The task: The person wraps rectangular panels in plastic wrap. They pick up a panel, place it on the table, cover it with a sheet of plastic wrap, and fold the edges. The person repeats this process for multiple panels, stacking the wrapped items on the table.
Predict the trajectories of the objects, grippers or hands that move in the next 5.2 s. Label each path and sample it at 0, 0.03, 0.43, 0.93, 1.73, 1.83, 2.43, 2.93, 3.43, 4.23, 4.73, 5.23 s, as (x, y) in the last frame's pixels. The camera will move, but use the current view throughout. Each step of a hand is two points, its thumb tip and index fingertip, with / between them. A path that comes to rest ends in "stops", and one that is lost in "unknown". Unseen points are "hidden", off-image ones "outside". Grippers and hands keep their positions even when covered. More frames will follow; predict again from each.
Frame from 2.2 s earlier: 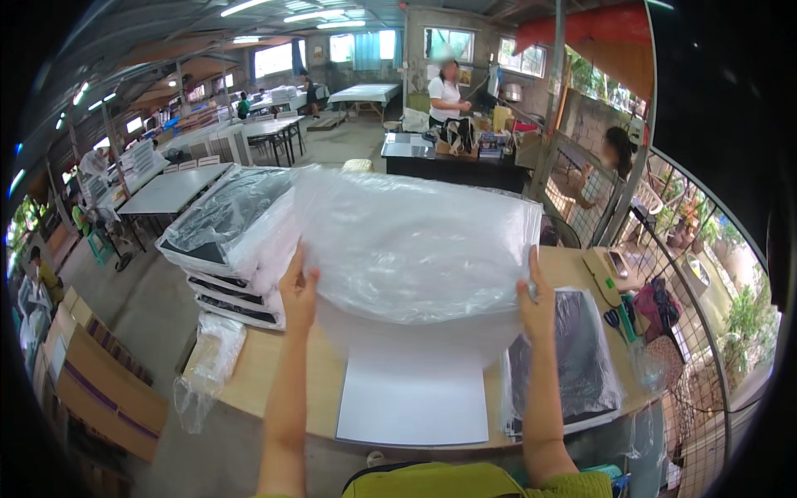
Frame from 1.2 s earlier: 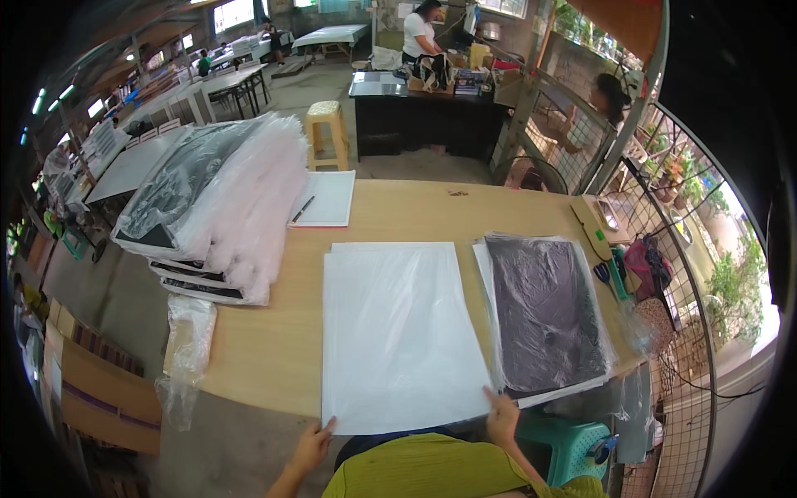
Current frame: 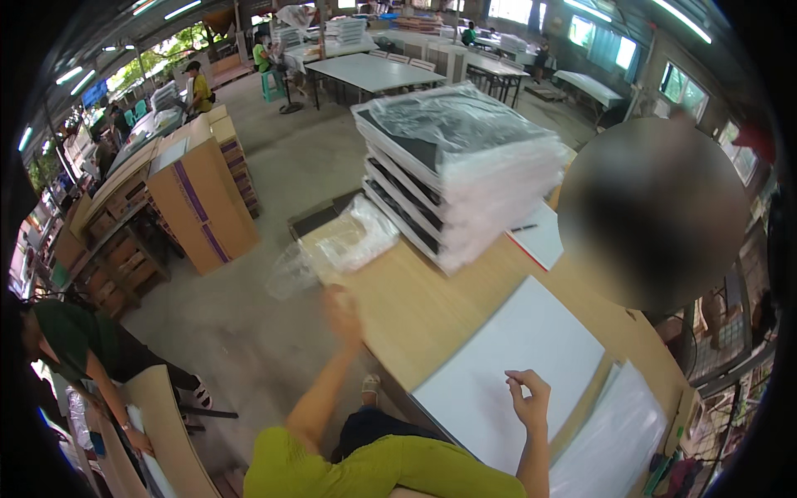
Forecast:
bundle of thin crinkled plastic bags: (357, 237) (357, 237) (357, 237) (357, 248) (345, 319) (322, 305) (366, 270) (381, 223) (361, 221) (464, 285) (482, 362) (478, 358)
scrap of transparent plastic film: (290, 271) (290, 271) (325, 261) (325, 291) (399, 308) (424, 314) (405, 298) hidden hidden hidden (394, 243) (394, 243)
left hand: (356, 297)/(349, 288) (333, 284)/(326, 276) (345, 261)/(345, 247) (367, 268)/(366, 270) (327, 327)/(331, 320) (300, 308)/(304, 308) (366, 286)/(377, 293) (398, 234)/(398, 221) (358, 233)/(367, 234) (463, 279)/(459, 260) (473, 320)/(471, 309) (500, 375)/(498, 348)
right hand: (509, 378)/(506, 372) (496, 364)/(493, 358) (389, 270)/(393, 263) (394, 253)/(390, 258) (438, 289)/(436, 293) (467, 298)/(465, 298) (403, 292)/(429, 279) (409, 295)/(428, 281) (414, 281)/(427, 274) (476, 319)/(487, 309) (525, 370)/(517, 368) (518, 372)/(511, 370)

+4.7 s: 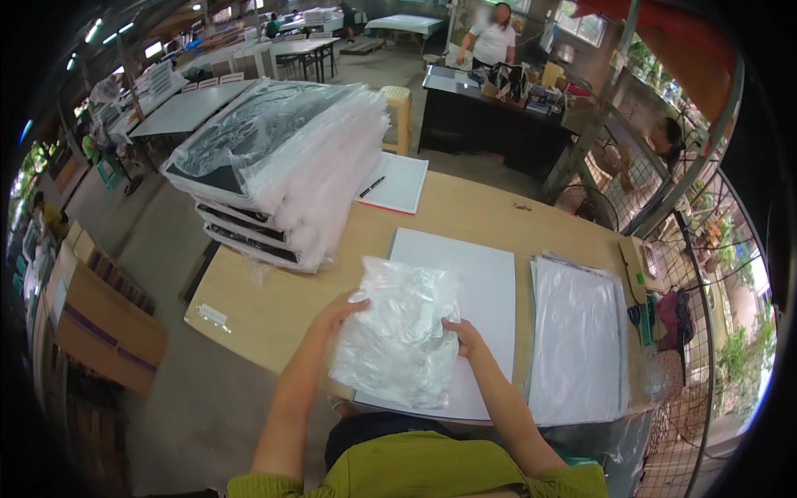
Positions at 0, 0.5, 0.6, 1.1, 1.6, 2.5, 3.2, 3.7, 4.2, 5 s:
bundle of thin crinkled plastic bags: (398, 334) (391, 333) (392, 331) (403, 333) (360, 346) (396, 440) (405, 431) (361, 341) (354, 333) (334, 335)
stack of white rectangular panels: (467, 305) (467, 305) (467, 305) (467, 305) (467, 305) (467, 305) (455, 310) (462, 310) (444, 308) (448, 317)
left hand: (367, 301)/(362, 290) (423, 335)/(405, 314) (419, 339)/(408, 314) (371, 330)/(373, 312) (396, 345)/(412, 293) (412, 438)/(425, 433) (417, 427)/(430, 412) (380, 277)/(371, 262) (333, 359)/(316, 348) (306, 292)/(308, 278)
right hand: (445, 318)/(438, 318) (441, 322)/(435, 322) (433, 329)/(432, 326) (425, 327)/(431, 324) (427, 328)/(429, 315) (402, 415)/(391, 393) (415, 381)/(406, 342) (421, 383)/(402, 352) (387, 389)/(372, 370) (401, 375)/(399, 355)

